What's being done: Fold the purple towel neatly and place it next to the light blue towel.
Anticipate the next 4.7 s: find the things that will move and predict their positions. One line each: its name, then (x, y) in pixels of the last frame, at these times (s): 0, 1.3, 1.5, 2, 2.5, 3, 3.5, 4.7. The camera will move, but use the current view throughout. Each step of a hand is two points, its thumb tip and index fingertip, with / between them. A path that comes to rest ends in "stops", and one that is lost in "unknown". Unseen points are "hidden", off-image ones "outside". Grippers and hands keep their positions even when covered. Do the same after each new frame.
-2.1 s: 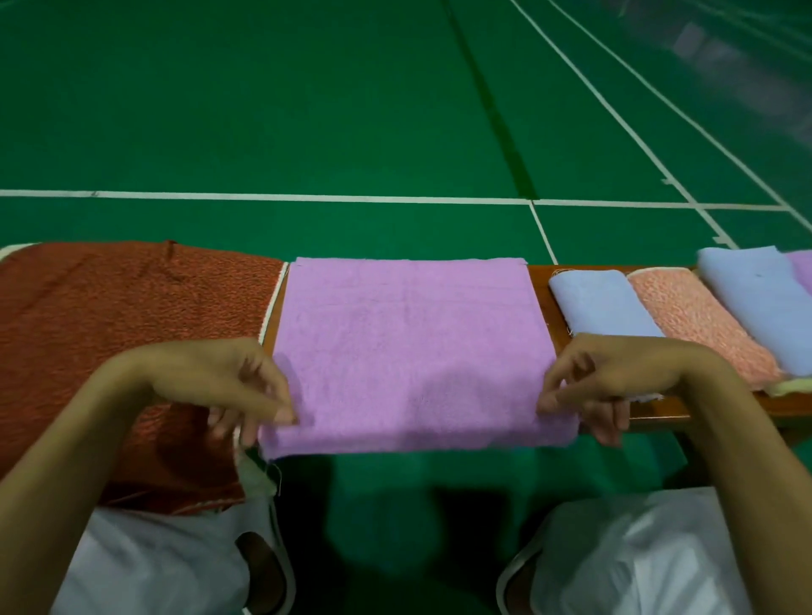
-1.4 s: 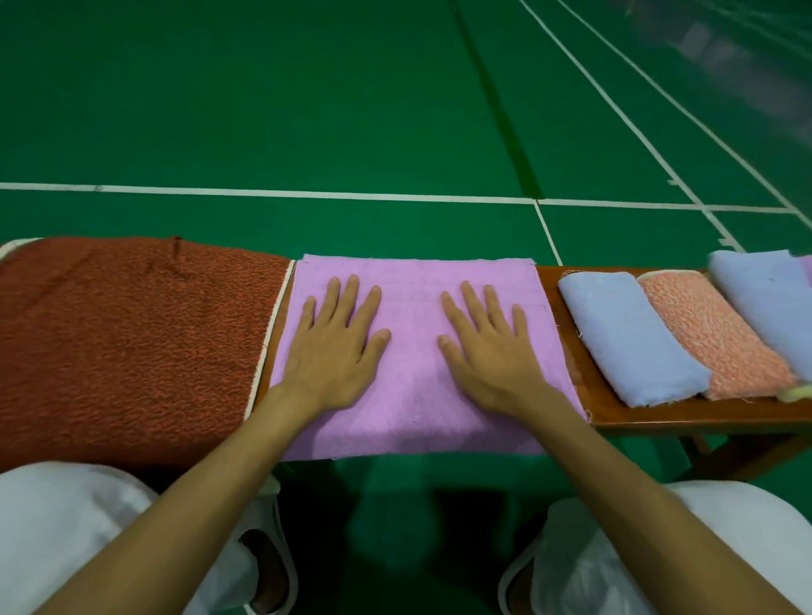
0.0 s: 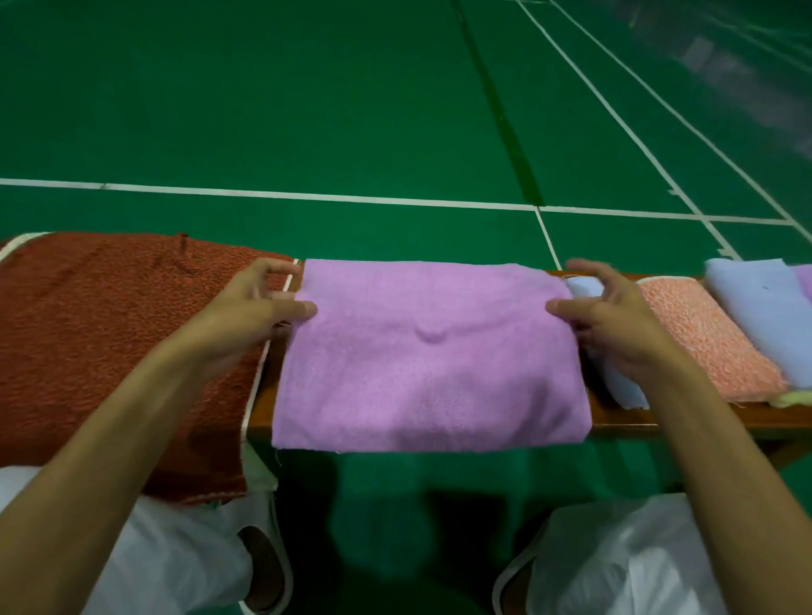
purple towel: (429, 351) (429, 320) (427, 337) (427, 334) (425, 334) (432, 336) (469, 340) (397, 339)
left hand: (312, 309)/(307, 280) (279, 339)/(296, 340) (289, 317)/(298, 328) (406, 322)/(397, 282) (353, 314)/(344, 273) (390, 334)/(385, 288) (393, 306)/(400, 296) (371, 309)/(336, 249)
right hand: (547, 306)/(554, 272) (592, 350)/(573, 343) (597, 324)/(568, 318) (413, 325)/(411, 287) (491, 317)/(508, 281) (519, 310)/(553, 308) (567, 294)/(581, 268) (425, 290)/(454, 259)

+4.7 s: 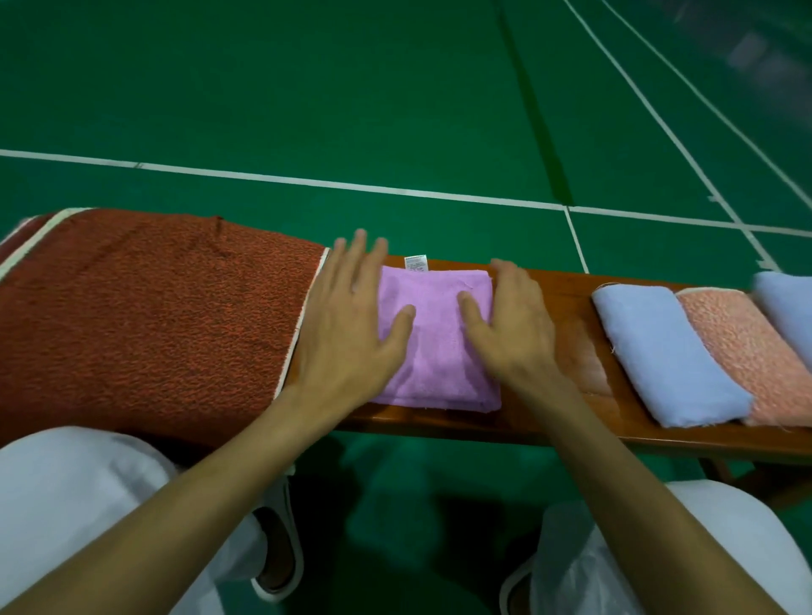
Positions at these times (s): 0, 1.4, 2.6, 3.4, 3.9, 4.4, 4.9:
purple towel: (431, 337) (434, 375) (448, 332) (445, 335) (459, 339) (539, 308) (720, 316)
left hand: (409, 305)/(376, 241) (366, 389)/(381, 380) (441, 329)/(433, 283) (393, 306)/(358, 335) (429, 315)/(407, 327) (510, 270)/(485, 253) (720, 256)/(685, 244)
right hand: (463, 289)/(494, 258) (495, 402)/(488, 387) (467, 326)/(477, 280) (536, 306)/(545, 301) (507, 326)/(519, 344) (613, 316)/(635, 302) (807, 350)/outside

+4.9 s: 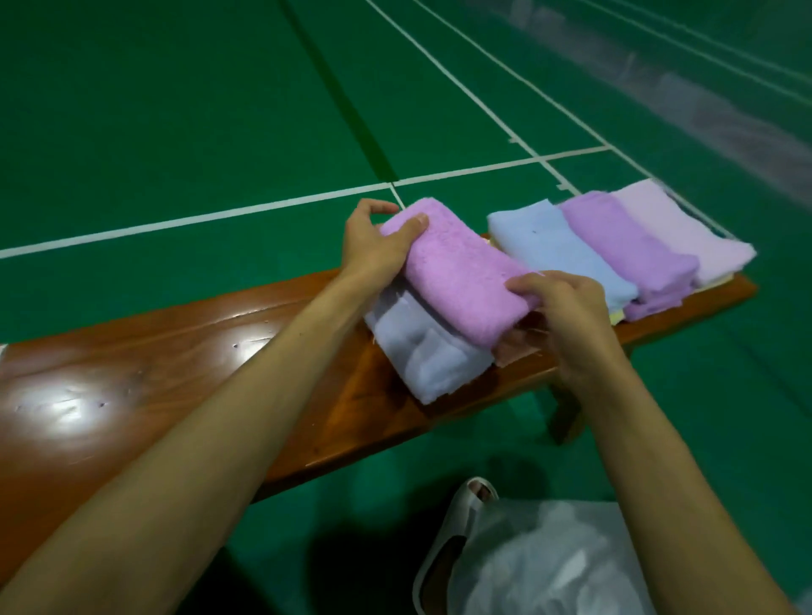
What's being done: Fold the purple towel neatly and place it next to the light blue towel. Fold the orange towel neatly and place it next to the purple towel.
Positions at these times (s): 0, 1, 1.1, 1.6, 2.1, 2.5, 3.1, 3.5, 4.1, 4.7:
purple towel: (459, 270) (491, 285) (493, 287) (478, 280) stops
dark orange towel with white edges: outside outside outside outside outside outside outside (130, 458) (161, 441) (170, 437)
left hand: (426, 217)/(399, 212) (533, 312)/(508, 256) (535, 310)/(510, 253) (373, 326)/(360, 242) outside outside outside outside (24, 432)/(9, 400) (46, 443)/(16, 384)
right hand: (507, 288)/(513, 290) (513, 284)/(514, 235) (514, 282)/(513, 235) (388, 295)/(389, 216) outside outside outside (276, 319)/(268, 320) (247, 355)/(273, 316) (243, 373)/(264, 311)

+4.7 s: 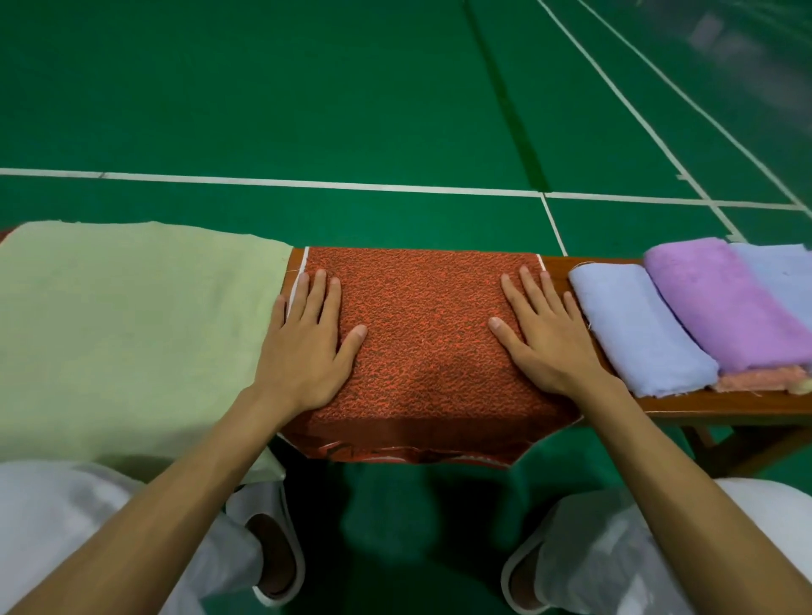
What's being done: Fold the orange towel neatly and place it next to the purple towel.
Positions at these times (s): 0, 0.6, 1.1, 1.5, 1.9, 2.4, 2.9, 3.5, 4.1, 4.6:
dark orange towel with white edges: (425, 350) (428, 350) (433, 348) (440, 347) (452, 346) (443, 198) (449, 284) (443, 344) stops
left hand: (360, 323)/(332, 276) (321, 309)/(310, 314) (307, 325)/(320, 296) (305, 312)/(303, 299) (302, 287)/(306, 297) (292, 136)/(295, 126) (290, 296)/(304, 311) (305, 417)/(309, 421) (414, 315)/(406, 274) (374, 307)/(360, 265)
right hand: (495, 318)/(505, 275) (539, 310)/(548, 316) (550, 331)/(541, 303) (569, 324)/(565, 300) (591, 281)/(583, 286) (611, 161)/(614, 154) (573, 284)/(567, 289) (576, 408)/(573, 417) (425, 328)/(421, 285) (505, 311)/(517, 273)

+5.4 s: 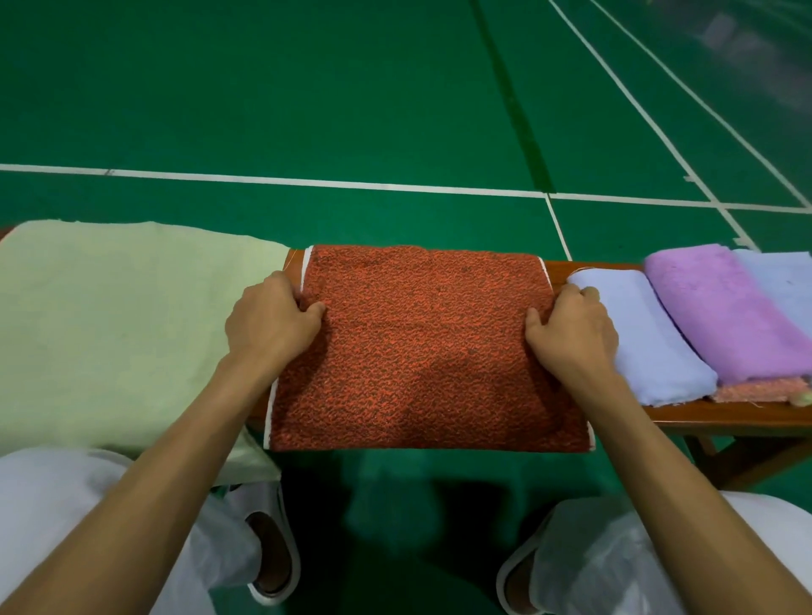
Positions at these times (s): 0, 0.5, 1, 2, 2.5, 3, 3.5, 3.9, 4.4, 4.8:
dark orange towel with white edges: (426, 347) (431, 344) (434, 347) (447, 240) (433, 340) (429, 337) (423, 338) (425, 337) (435, 339) (479, 340)
left hand: (321, 301)/(295, 302) (324, 286)/(307, 270) (295, 296)/(306, 268) (278, 244)/(272, 238) (327, 295)/(324, 304) (413, 323)/(404, 279) (363, 314)/(354, 273) (364, 315)/(353, 273) (405, 336)/(391, 292) (444, 328)/(434, 292)
right hand: (533, 307)/(559, 307) (544, 299)/(555, 288) (579, 304)/(578, 274) (614, 262)/(633, 251) (580, 317)/(575, 312) (419, 327)/(419, 285) (480, 315)/(490, 277) (488, 311)/(500, 278) (525, 311)/(562, 311) (566, 289)/(578, 288)

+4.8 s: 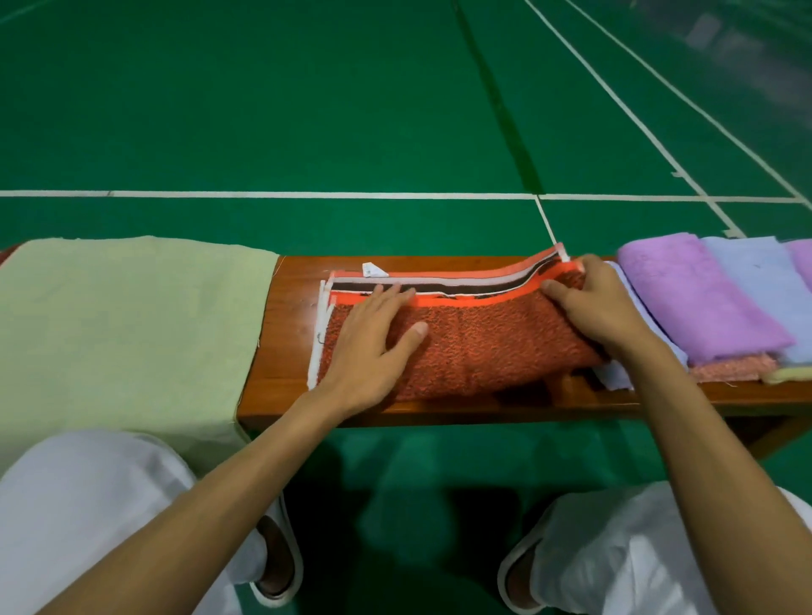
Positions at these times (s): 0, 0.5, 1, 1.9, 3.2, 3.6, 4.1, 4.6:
dark orange towel with white edges: (459, 332) (455, 332) (411, 337) (408, 332) (417, 350) (419, 335) stops
left hand: (422, 321)/(414, 289) (344, 282)/(378, 303) (369, 328)/(378, 306) (407, 332)/(403, 287) (375, 429)/(386, 362) (376, 351)/(381, 337) (371, 294)/(367, 330) (368, 287)/(346, 277)
right hand: (540, 281)/(552, 280) (495, 253)/(501, 207) (453, 293)/(482, 296) (406, 334)/(409, 288) (464, 423)/(448, 357) (470, 348)/(460, 342) (464, 297)/(466, 329) (464, 298)/(487, 334)

